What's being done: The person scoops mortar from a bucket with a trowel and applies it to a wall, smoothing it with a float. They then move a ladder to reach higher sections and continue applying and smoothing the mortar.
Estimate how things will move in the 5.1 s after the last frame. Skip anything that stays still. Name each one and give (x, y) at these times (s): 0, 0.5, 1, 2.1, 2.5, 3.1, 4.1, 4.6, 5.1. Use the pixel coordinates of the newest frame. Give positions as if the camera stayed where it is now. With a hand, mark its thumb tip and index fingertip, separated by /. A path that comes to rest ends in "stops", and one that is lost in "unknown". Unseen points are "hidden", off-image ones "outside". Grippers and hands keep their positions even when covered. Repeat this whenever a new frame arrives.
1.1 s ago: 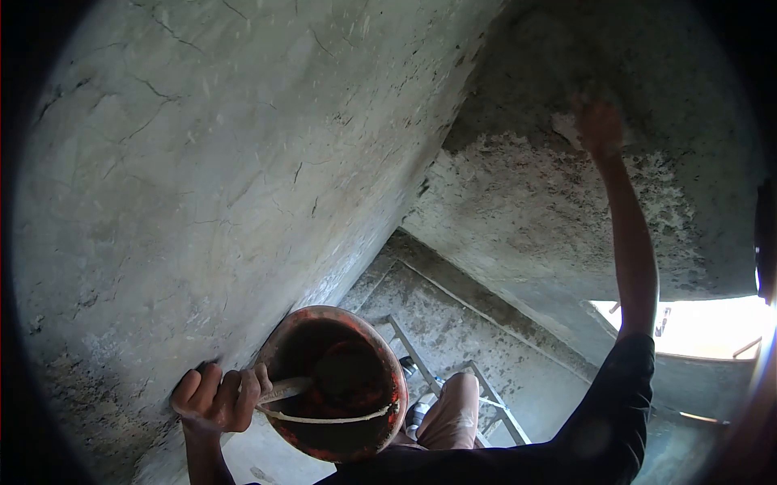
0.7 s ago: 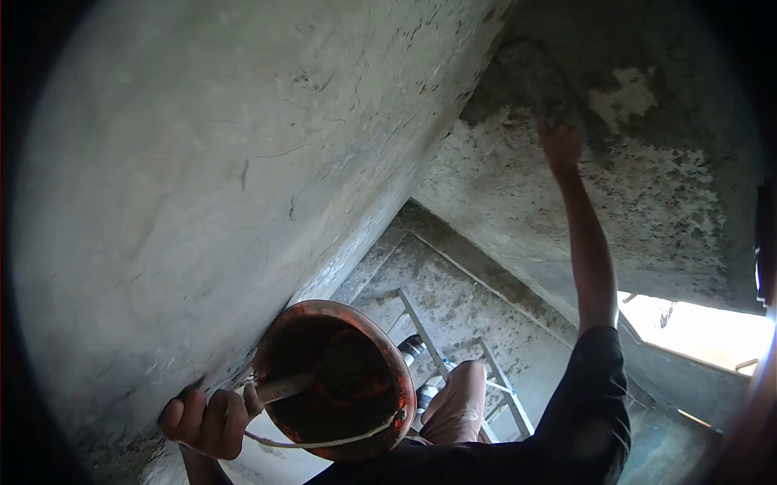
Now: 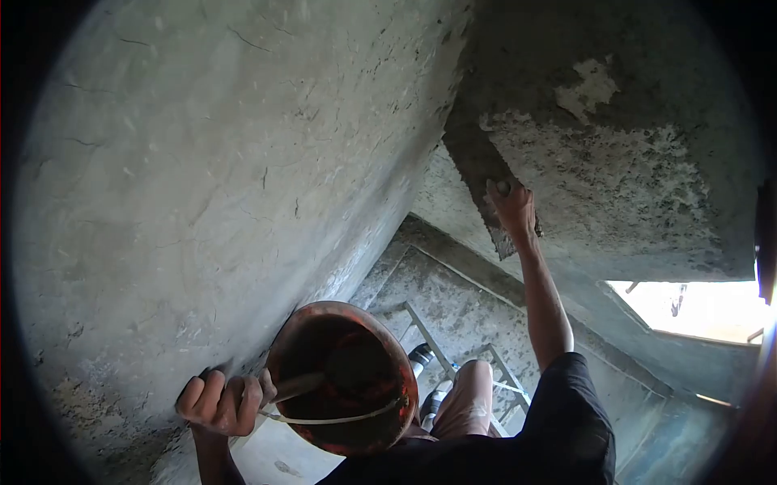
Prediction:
orange mortar bucket with rope handle: (342, 378) (360, 395) (365, 398) (364, 403) (365, 421) (353, 433) (352, 420) (344, 414) (346, 407)
rectangular plastering float: (492, 192) (503, 206) (668, 101) (668, 85) (623, 198) (607, 312) (592, 330) (576, 358) (570, 360)
trowel with wooden handle: (301, 384) (318, 405) (322, 408) (319, 418) (319, 435) (309, 444) (310, 432) (306, 424) (305, 421)
left hand: (257, 374)/(239, 392) (254, 375)/(242, 395) (260, 376)/(243, 393) (256, 375)/(242, 395) (257, 381)/(244, 398) (263, 386)/(248, 394) (261, 380)/(246, 377) (263, 370)/(246, 362) (263, 366)/(245, 359)
right hand: (487, 182)/(498, 181) (503, 202)/(515, 197) (659, 79)/(666, 83) (652, 62)/(663, 59) (617, 201)/(619, 194) (609, 320)/(609, 310) (589, 343)/(589, 324) (568, 371)/(570, 356) (564, 372)/(561, 362)

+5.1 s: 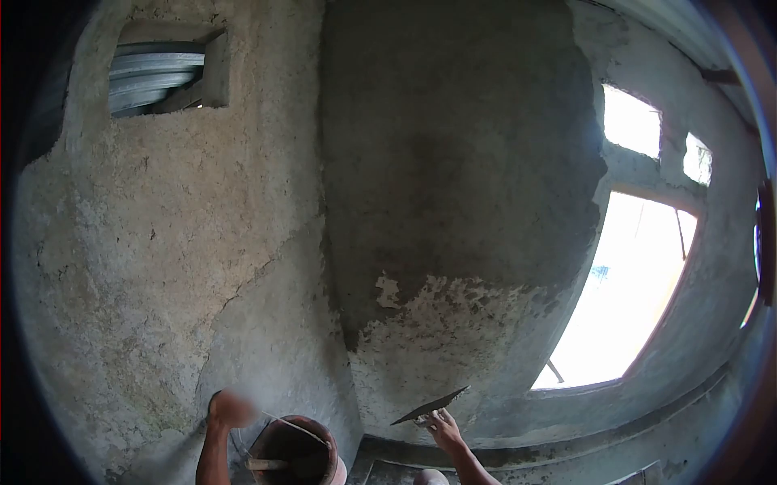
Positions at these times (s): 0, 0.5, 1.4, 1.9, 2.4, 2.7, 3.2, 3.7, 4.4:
orange mortar bucket with rope handle: (296, 455) (299, 457) (298, 449) (303, 447) (307, 457) (302, 461) (286, 463) (317, 477) outside
rectangular plastering float: (431, 406) (428, 403) (421, 359) (436, 426) (438, 449) (436, 462) (439, 465) (424, 473) outside
trowel with wooden handle: (271, 464) (272, 463) (271, 453) (276, 449) (279, 455) (273, 459) (251, 460) (297, 483) outside
left hand: (252, 414)/(245, 406) (251, 412)/(244, 406) (250, 410)/(247, 404) (247, 409)/(244, 402) (240, 400)/(238, 397) (234, 394)/(232, 392) (217, 383)/(212, 370) (288, 454)/(283, 450) outside
right hand: (432, 414)/(428, 412) (422, 414)/(422, 406) (418, 371)/(416, 362) (435, 435)/(435, 426) (435, 458)/(439, 452) (433, 469)/(439, 464) (433, 471)/(439, 470) (418, 480)/(424, 479) outside

